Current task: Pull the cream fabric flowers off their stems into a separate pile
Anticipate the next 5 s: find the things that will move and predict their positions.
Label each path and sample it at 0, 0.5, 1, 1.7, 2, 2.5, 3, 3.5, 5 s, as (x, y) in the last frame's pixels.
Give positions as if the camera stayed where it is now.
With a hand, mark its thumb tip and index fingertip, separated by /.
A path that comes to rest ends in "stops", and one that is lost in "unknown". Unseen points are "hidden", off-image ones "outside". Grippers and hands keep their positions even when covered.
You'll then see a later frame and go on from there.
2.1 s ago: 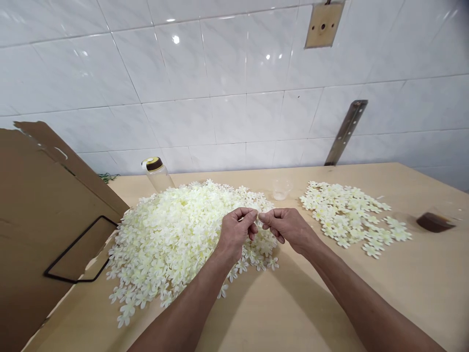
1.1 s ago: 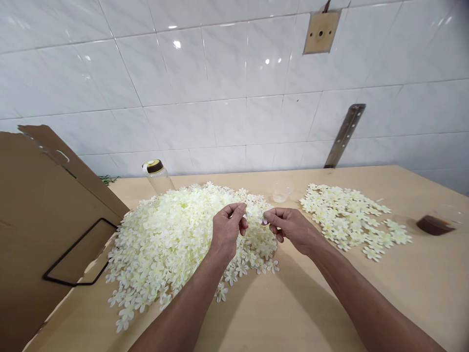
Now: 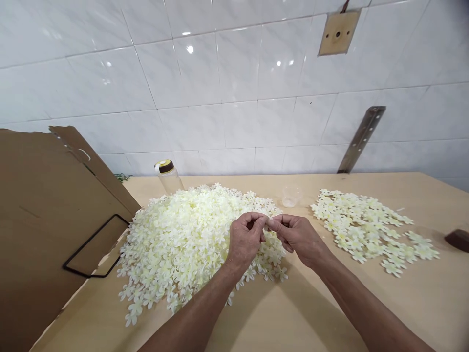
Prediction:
left hand: (266, 218)/(266, 222) (265, 215)/(265, 222) (256, 208)/(254, 214) (259, 209)/(258, 215) (264, 214)/(263, 219) (268, 216)/(266, 224) (268, 216)/(266, 222) (267, 216)/(264, 221) (264, 213)/(261, 217)

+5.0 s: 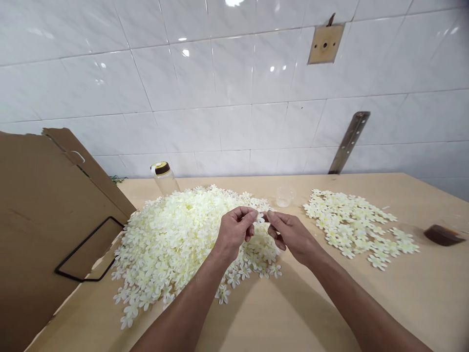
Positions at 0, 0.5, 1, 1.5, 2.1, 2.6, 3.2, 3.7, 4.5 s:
small cream fabric flower: (262, 216) (261, 222) (259, 222) (262, 219) (259, 224) (267, 223) (269, 225) (261, 216) (265, 217)
left hand: (258, 213)/(256, 217) (261, 216)/(260, 219) (258, 214)/(257, 218) (260, 217)/(260, 219) (258, 214)/(255, 224) (244, 206)/(243, 214) (245, 205)/(244, 215) (256, 212)/(255, 220) (239, 204)/(244, 210)
right hand: (266, 215)/(261, 224) (261, 222)/(267, 233) (262, 221)/(264, 233) (262, 221)/(261, 227) (262, 221)/(264, 233) (267, 216)/(271, 232) (269, 213)/(274, 232) (267, 214)/(263, 225) (269, 214)/(268, 225)

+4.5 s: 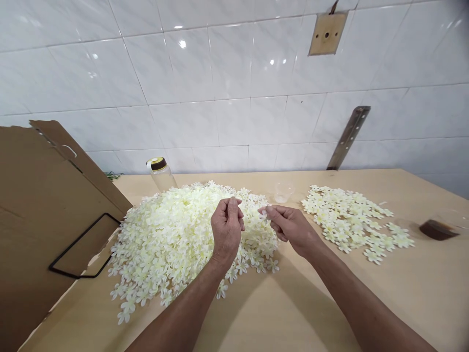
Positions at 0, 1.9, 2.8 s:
small cream fabric flower: (263, 212) (312, 195) hidden
left hand: (236, 200)/(241, 205) (341, 293)/(340, 298) (333, 282)/(340, 294)
right hand: (267, 209)/(265, 221) (304, 193)/(301, 198) (281, 198)/(283, 199)

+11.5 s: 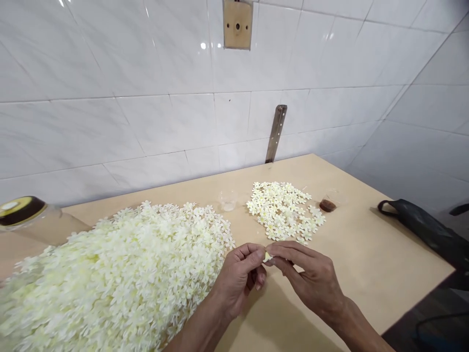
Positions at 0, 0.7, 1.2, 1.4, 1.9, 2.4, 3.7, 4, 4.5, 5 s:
small cream fabric flower: (267, 256) (253, 247) (249, 245) (252, 242) (248, 244) (249, 239) hidden (231, 206) (206, 198) (205, 207)
left hand: (265, 248)/(266, 259) (249, 242)/(241, 241) (247, 240)/(241, 242) (248, 238)/(247, 247) (246, 241)/(248, 252) (239, 232)/(243, 248) (215, 225)/(223, 234) (212, 226)/(218, 231) (193, 217)/(200, 222) (194, 216)/(200, 222)
right hand: (277, 258)/(267, 252) (253, 254)/(248, 233) (253, 250)/(259, 262) (259, 246)/(260, 259) (252, 249)/(242, 240) (257, 243)/(245, 241) unknown

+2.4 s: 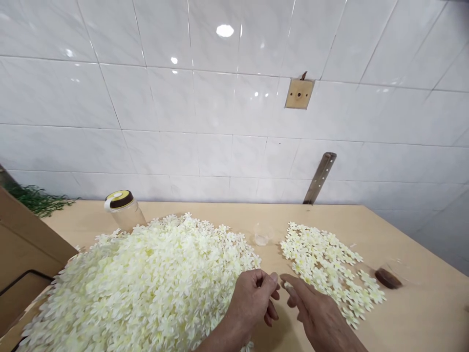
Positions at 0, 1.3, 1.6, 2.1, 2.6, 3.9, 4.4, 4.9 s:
small cream fabric flower: (287, 286) hidden (276, 242) (260, 229) (256, 237) (245, 240) stops
left hand: (279, 272)/(279, 292) (257, 256)/(261, 269) (254, 257)/(258, 264) (239, 242)/(243, 249) (241, 241)/(244, 249) (242, 239)/(243, 251) (243, 237)/(245, 252) (246, 243)/(246, 248)

